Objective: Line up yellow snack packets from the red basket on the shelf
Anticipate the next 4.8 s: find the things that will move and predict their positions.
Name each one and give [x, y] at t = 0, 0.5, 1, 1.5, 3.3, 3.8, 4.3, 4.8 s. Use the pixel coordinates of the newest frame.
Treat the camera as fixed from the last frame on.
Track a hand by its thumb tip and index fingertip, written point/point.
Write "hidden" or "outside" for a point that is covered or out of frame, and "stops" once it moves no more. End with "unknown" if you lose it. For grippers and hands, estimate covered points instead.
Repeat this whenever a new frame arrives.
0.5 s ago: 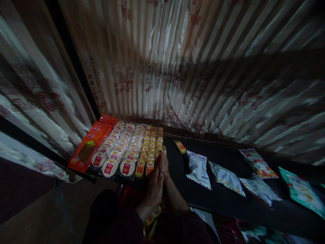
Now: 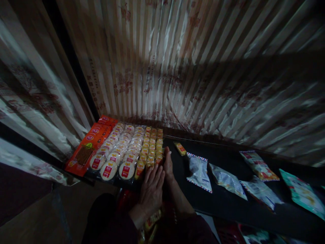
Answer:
yellow snack packet with red label: hidden hidden hidden hidden [142, 234] [144, 239] [143, 235] [139, 241]
left hand: [160, 186]/[165, 172] [158, 179]/[160, 166] [156, 178]/[160, 165] [156, 179]/[160, 166] [142, 221]/[144, 223] [141, 229]/[143, 221] outside/[141, 225] outside/[142, 241]
right hand: [170, 152]/[167, 147] [167, 151]/[165, 146] [170, 145]/[164, 141] [177, 158]/[171, 151] [140, 227]/[137, 224] [146, 233]/[143, 226] [147, 243]/[146, 227] [148, 242]/[149, 230]

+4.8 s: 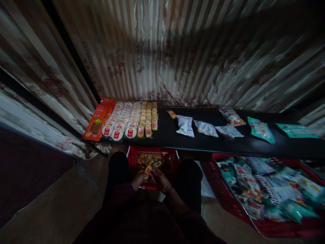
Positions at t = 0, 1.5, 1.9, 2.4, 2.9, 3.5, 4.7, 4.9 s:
left hand: [149, 173]/[149, 172] [142, 168]/[143, 167] [144, 171]/[143, 167] [145, 171]/[145, 168] [148, 172]/[146, 169] [148, 172]/[149, 171] stops

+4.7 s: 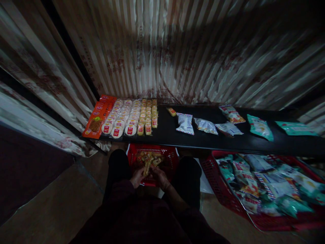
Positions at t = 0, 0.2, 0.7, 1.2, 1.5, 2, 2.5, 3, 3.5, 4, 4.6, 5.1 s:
yellow snack packet with red label: [147, 168] [147, 169] [149, 171] [151, 168] [152, 166] [157, 155] [159, 143] [160, 136] [159, 132] [159, 130] [157, 128] [156, 129]
left hand: [147, 167]/[149, 168] [149, 168]/[149, 167] [148, 170]/[148, 166] [148, 171]/[149, 166] [150, 168]/[151, 164] [154, 160]/[155, 155] [155, 150]/[158, 144] [157, 143]/[158, 136] [157, 141]/[157, 134] [158, 139]/[159, 131] [157, 139]/[158, 131] [154, 139]/[158, 132]
right hand: [153, 169]/[151, 167] [152, 169]/[150, 168] [151, 170]/[150, 169] [153, 168]/[150, 167] [155, 166]/[153, 164] [158, 159]/[158, 155] [161, 148]/[161, 144] [160, 140]/[161, 136] [160, 136]/[160, 133] [160, 133]/[160, 130] [159, 131]/[159, 128] [158, 130]/[158, 127]

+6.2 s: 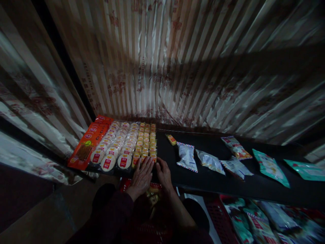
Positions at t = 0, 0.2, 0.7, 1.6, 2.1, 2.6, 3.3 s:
right hand: [158, 163]/[156, 158] [161, 157]/[159, 153] [156, 156]/[155, 150] [159, 151]/[158, 146] [158, 148]/[156, 143] [159, 145]/[157, 141] [160, 139]/[156, 136]

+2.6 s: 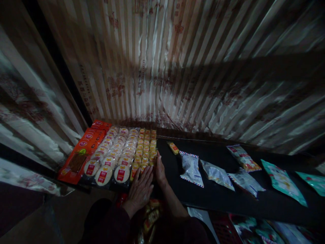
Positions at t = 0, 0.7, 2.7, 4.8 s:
right hand: [160, 156]/[157, 150] [161, 148]/[157, 144] unknown

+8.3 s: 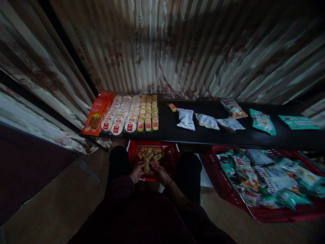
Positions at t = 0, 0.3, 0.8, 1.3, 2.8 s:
yellow snack packet with red label: [147, 165] [148, 166] [150, 165] [151, 164] [163, 143]
left hand: [146, 164]/[145, 162] [147, 164]/[146, 163] [147, 164]/[147, 162] [148, 165]/[148, 162] [158, 148]/[161, 143]
right hand: [152, 166]/[150, 163] [150, 167]/[150, 165] [152, 167]/[150, 166] [152, 166]/[152, 162] [164, 148]/[164, 144]

